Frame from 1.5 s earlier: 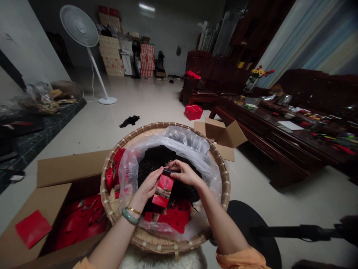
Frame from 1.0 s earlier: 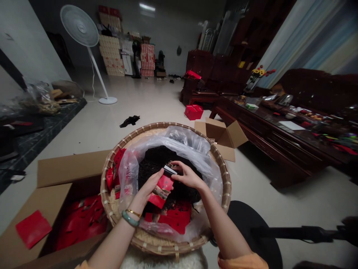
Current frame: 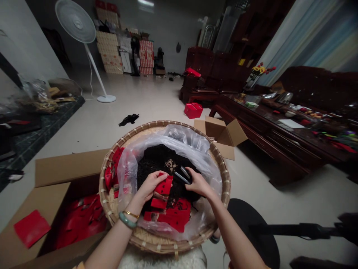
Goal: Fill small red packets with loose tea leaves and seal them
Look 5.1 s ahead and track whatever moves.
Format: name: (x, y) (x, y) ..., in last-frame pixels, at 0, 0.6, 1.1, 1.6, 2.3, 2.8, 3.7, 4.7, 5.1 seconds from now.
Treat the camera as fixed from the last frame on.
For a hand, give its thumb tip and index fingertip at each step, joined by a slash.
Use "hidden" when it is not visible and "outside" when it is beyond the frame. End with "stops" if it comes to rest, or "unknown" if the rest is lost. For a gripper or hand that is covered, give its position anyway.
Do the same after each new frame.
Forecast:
black handheld heat sealer: (186, 179) hidden hidden (190, 190) stops
small red tea packet: hidden hidden hidden hidden (168, 187) (161, 176) (162, 182) (173, 178) (164, 180)
left hand: (168, 175)/(168, 176) (168, 173)/(172, 177) (159, 168)/(164, 168) (161, 173)/(162, 170) (164, 181)/(165, 179) (160, 180)/(157, 173) (162, 186)/(158, 176) (160, 191)/(161, 181) (165, 179)/(164, 174)
right hand: (186, 186)/(184, 168) (170, 177)/(173, 182) (156, 159)/(151, 152) (150, 212)/(147, 211) (168, 173)/(166, 174) (174, 180)/(176, 166) (174, 188)/(170, 174) (185, 174)/(182, 170) (174, 176)/(173, 165)

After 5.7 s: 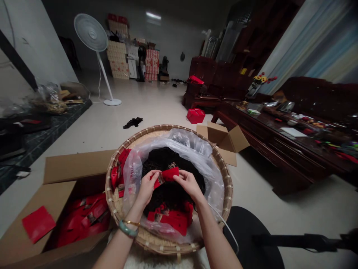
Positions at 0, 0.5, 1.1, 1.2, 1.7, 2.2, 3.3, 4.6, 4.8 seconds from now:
small red tea packet: (167, 176) (166, 179) (161, 172) (156, 170) (149, 168) (149, 169) (161, 170) (165, 170) (167, 170)
left hand: (161, 172)/(161, 172) (155, 167)/(159, 165) (160, 176)/(159, 165) (159, 174)/(155, 163) (153, 171)/(145, 162) (154, 171)/(146, 162) (162, 175)/(159, 164) (168, 173)/(163, 162) (171, 174)/(164, 163)
right hand: (173, 176)/(170, 175) (173, 173)/(164, 175) (178, 157)/(167, 166) (175, 157)/(170, 160) (157, 188)/(154, 166) (159, 184)/(158, 167) (181, 156)/(178, 157) (175, 161)/(170, 155) (176, 159)/(174, 153)

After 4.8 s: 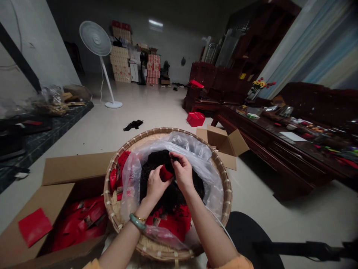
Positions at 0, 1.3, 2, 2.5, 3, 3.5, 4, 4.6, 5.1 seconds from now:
black handheld heat sealer: (186, 185) (186, 185) (186, 185) (186, 185) (185, 186) (185, 187) (184, 188) (186, 178) (176, 179)
small red tea packet: (166, 173) (165, 174) (164, 173) (168, 176) (167, 180) (166, 185) (163, 183) (165, 186) (167, 194)
left hand: (170, 177)/(163, 166) (169, 177)/(164, 166) (168, 176)/(163, 164) (172, 182)/(171, 175) (170, 174)/(171, 173) (168, 174)/(169, 176) (170, 180)/(169, 176) (172, 183)/(171, 180) (176, 188)/(173, 184)
right hand: (175, 162)/(173, 156) (168, 168)/(160, 164) (168, 170)/(165, 167) (174, 168)/(172, 166) (172, 171)/(172, 161) (172, 175)/(174, 178) (181, 190)/(183, 177) (181, 181)/(181, 171) (174, 181)/(172, 175)

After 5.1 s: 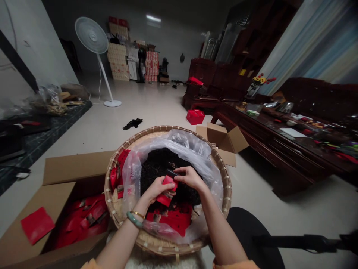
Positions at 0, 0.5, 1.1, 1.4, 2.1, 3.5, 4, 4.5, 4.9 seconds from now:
black handheld heat sealer: (175, 176) (175, 176) (175, 177) (175, 177) (175, 176) (180, 175) (188, 179) (190, 181) (192, 184)
small red tea packet: (167, 191) (166, 191) (166, 192) (166, 193) (165, 193) (166, 187) (163, 187) (169, 190) (174, 175)
left hand: (176, 185)/(173, 182) (169, 169)/(172, 170) (169, 170)/(172, 172) (169, 170)/(172, 172) (168, 170)/(172, 172) (173, 182)/(174, 178) (167, 169)/(167, 175) (170, 172)/(173, 181) (166, 171)/(174, 184)
right hand: (174, 178)/(172, 173) (173, 179)/(171, 173) (173, 179)/(171, 173) (173, 180)/(171, 173) (174, 181)/(171, 174) (179, 175)/(176, 179) (184, 180)/(189, 175) (176, 174)/(175, 178) (187, 168)/(186, 168)

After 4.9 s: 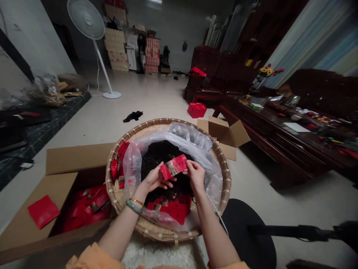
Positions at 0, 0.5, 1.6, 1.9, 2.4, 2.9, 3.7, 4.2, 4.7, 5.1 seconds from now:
small red tea packet: hidden hidden (167, 175) (162, 171) (162, 175) (166, 176) (148, 165) (146, 164) (149, 164) (155, 164)
left hand: (166, 163)/(174, 176) (156, 205)/(159, 200) (163, 172)/(163, 171) (159, 167)/(161, 163) (158, 166)/(164, 167) (164, 181)/(167, 165) (151, 168)/(144, 158) (150, 167)/(142, 158) (153, 167)/(146, 158) (159, 168)/(153, 157)
right hand: (187, 161)/(186, 161) (167, 157)/(163, 155) (176, 168)/(175, 170) (172, 170)/(171, 168) (170, 173)/(163, 174) (171, 167)/(161, 173) (154, 162)/(161, 154) (155, 179)/(156, 163) (163, 163)/(163, 157) (179, 155)/(172, 154)

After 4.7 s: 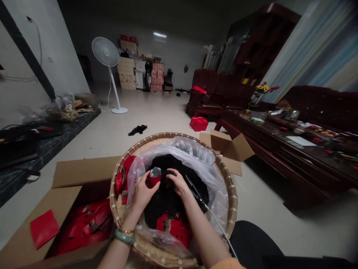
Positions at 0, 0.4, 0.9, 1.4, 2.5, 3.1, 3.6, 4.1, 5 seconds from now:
small red tea packet: (153, 178) (160, 178) (169, 180) (172, 179) (169, 183) (167, 185) (167, 194) (169, 199) (169, 202)
handful of dark tea leaves: hidden (178, 175) (185, 170) (181, 170) hidden hidden hidden hidden hidden
left hand: (158, 181)/(151, 171) (163, 181)/(158, 171) (169, 186)/(167, 174) (171, 186)/(169, 173) (171, 186)/(168, 173) (168, 184)/(160, 170) (172, 184)/(172, 183) (171, 184)/(172, 185) (177, 208)/(176, 195)
right hand: (167, 176)/(167, 170) (183, 168)/(176, 168) (192, 163)/(186, 163) (190, 162)/(183, 161) (175, 177)/(174, 172) (169, 189)/(171, 173) (174, 184)/(174, 179) (175, 184)/(175, 185) (176, 200)/(178, 201)

